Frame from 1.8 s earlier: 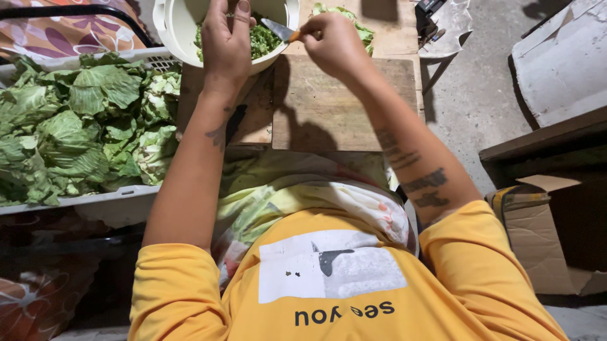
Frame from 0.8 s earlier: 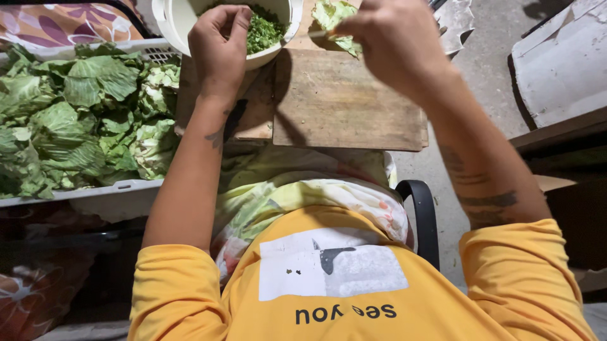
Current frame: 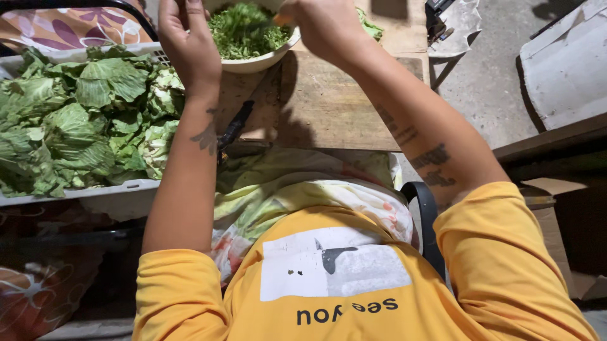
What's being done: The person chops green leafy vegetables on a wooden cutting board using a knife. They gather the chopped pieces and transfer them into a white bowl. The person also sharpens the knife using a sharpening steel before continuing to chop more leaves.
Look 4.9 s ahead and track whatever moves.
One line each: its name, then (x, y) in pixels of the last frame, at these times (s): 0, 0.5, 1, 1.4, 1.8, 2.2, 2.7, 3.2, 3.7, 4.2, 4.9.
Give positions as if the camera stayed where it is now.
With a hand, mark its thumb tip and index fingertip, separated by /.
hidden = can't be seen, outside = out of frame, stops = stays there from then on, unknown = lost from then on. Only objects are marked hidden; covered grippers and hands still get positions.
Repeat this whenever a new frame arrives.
orange-handled knife: (270, 22) (291, 21) (283, 22) (345, 20) (305, 41) (390, 45) (403, 92) (363, 90) (374, 88) (356, 107) (392, 78)
black-handled knife: (251, 99) (251, 99) (251, 99) (251, 99) (251, 99) (251, 99) (285, 97) (341, 98) (348, 87) (355, 90) (352, 92)
left hand: outside/(199, 8) (196, 1)/(204, 7) (211, 8)/(220, 7) (251, 29)/(249, 27) (260, 56)/(258, 54) (255, 106)/(245, 93) (273, 122)/(278, 115) (321, 123)/(325, 118) (332, 113)/(336, 114) (331, 110)/(334, 114) (335, 117)/(339, 120)
right hand: (291, 9)/(281, 12) (326, 22)/(312, 10) (296, 11)/(289, 8) (355, 12)/(358, 13) (330, 36)/(323, 43) (424, 62)/(419, 51) (412, 118)/(405, 104) (368, 106)/(360, 102) (383, 106)/(377, 97) (375, 121)/(369, 107) (390, 100)/(383, 91)

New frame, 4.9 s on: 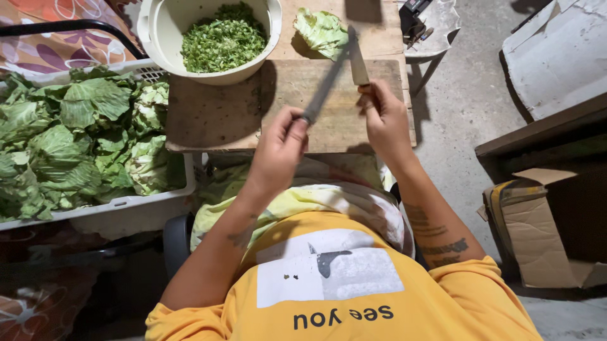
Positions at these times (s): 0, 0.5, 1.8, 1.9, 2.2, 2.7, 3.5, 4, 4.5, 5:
orange-handled knife: (361, 80) (347, 90) (350, 92) (340, 114) (343, 94) (334, 110) (361, 79) (336, 99) (350, 107) (343, 114)
left hand: (305, 122)/(311, 124) (307, 118)/(312, 124) (309, 122)/(310, 122) (304, 115)/(299, 112) (308, 120)/(313, 124) (308, 116)/(311, 119) (308, 122)/(314, 127) (310, 119)/(314, 123) (306, 114)/(303, 111) (305, 113)/(300, 109)
right hand: (361, 101)/(354, 93) (352, 107)/(347, 99) (350, 104)/(342, 108) (345, 123)/(335, 128) (353, 112)/(345, 106) (341, 131)/(334, 127) (360, 94)/(354, 93) (350, 113)/(345, 111) (350, 124)/(341, 125) (345, 123)/(336, 132)

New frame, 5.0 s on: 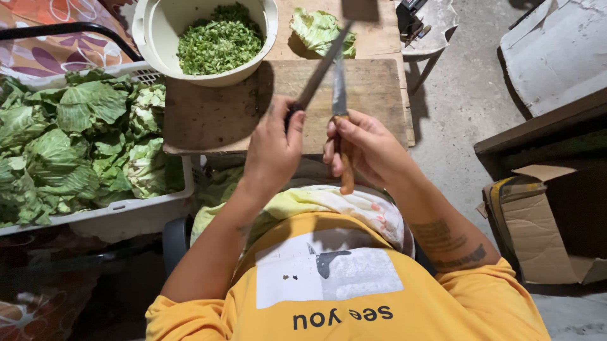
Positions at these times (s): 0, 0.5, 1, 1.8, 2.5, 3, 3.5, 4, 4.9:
orange-handled knife: (340, 116) (343, 99) (352, 89) (340, 114) (341, 111) (349, 97) (340, 121) (353, 93) (342, 112)
black-handled knife: (310, 89) (326, 96) (327, 100) (312, 97) (306, 94) (322, 97) (305, 95) (324, 95) (297, 89)
left hand: (301, 115)/(296, 111) (308, 125)/(304, 121) (311, 127)/(312, 129) (304, 119)/(300, 113) (299, 116)/(294, 116) (308, 126)/(309, 131) (298, 121)/(292, 117) (311, 130)/(312, 130) (294, 115)/(288, 112)
right hand: (342, 124)/(333, 134) (344, 107)/(336, 117) (345, 104)/(338, 104) (345, 119)/(335, 131) (344, 123)/(333, 127) (349, 110)/(346, 109) (346, 124)/(336, 140) (362, 103)/(355, 106) (353, 134)/(344, 122)

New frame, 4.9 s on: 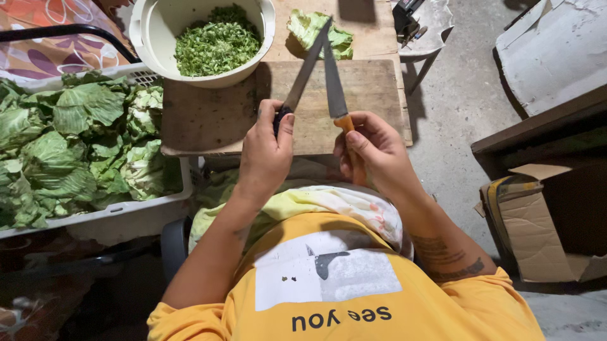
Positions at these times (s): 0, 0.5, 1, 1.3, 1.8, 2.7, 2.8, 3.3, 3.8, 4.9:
orange-handled knife: (340, 113) (332, 116) (345, 96) (340, 119) (339, 116) (336, 113) (343, 102) (342, 115) (338, 119) (325, 39)
black-handled knife: (296, 90) (308, 99) (320, 99) (298, 93) (315, 105) (320, 104) (323, 104) (317, 100) (310, 106) (234, 107)
left hand: (292, 116)/(286, 113) (301, 121)/(294, 115) (308, 129)/(305, 128) (293, 117)/(289, 116) (305, 125)/(299, 120) (307, 125)/(308, 128) (309, 131)/(312, 137) (306, 126)/(304, 127) (304, 128)/(297, 124) (235, 123)/(221, 113)
right hand: (351, 134)/(342, 123) (346, 129)/(335, 125) (351, 113)/(343, 106) (352, 138)/(343, 127) (354, 130)/(341, 128) (350, 133)/(346, 117) (357, 117)/(353, 102) (347, 135)/(343, 124) (348, 132)/(338, 131) (324, 53)/(333, 49)

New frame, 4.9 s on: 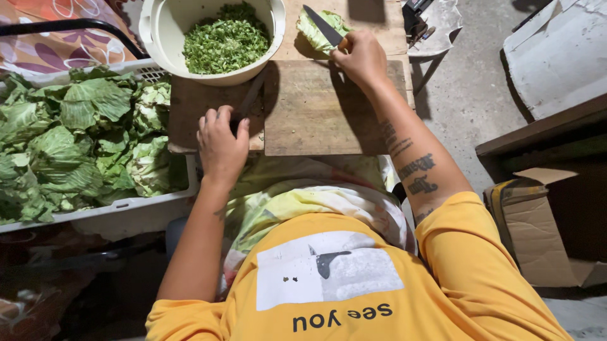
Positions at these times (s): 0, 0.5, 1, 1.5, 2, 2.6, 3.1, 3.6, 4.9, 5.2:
orange-handled knife: (337, 40) (339, 24) (389, 47) (383, 77) (353, 96) (363, 81) (370, 85) (352, 101) (333, 110) (334, 102)
pale green cabbage leaf: (322, 31) (324, 20) (348, 78) (337, 116) (334, 123) (340, 122) (326, 123) (315, 125) (318, 128) (319, 129)
left hand: (246, 123)/(232, 112) (246, 125)/(235, 114) (315, 99)/(295, 66) (322, 101)/(322, 87) (327, 113)/(325, 92) (325, 98)/(324, 86) (319, 104)/(320, 89) (318, 104)/(306, 94) stops
right hand: (336, 53)/(345, 50) (346, 36)/(345, 37) (381, 66)/(376, 68) (371, 99)/(366, 90) (352, 108)/(353, 99) (350, 97)/(350, 94) (349, 108)/(347, 107) (367, 124)/(362, 93) (354, 138)/(342, 111) (355, 126)/(341, 102)

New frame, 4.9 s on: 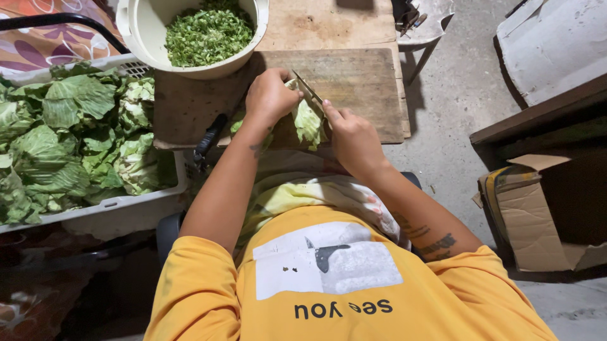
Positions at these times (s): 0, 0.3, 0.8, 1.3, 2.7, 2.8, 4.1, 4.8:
orange-handled knife: (318, 100) (317, 92) (325, 89) (318, 88) (322, 104) (322, 99) (332, 40) (319, 80)
pale green cabbage leaf: (303, 119) (305, 120) (306, 121) (309, 122) (305, 119) (305, 118) (305, 84) (304, 100)
left hand: (301, 95)/(293, 85) (301, 94)/(294, 85) (308, 89)/(300, 78) (304, 90)/(305, 81) (299, 86)/(291, 77) (300, 87)/(290, 75) (291, 68)/(294, 51) (287, 69)/(283, 65)
right hand: (340, 128)/(326, 101) (340, 116)/(325, 92) (339, 109)/(330, 89) (336, 112)/(325, 90) (344, 127)/(330, 106) (347, 123)/(331, 104) (353, 58)/(341, 36) (332, 100)/(324, 77)

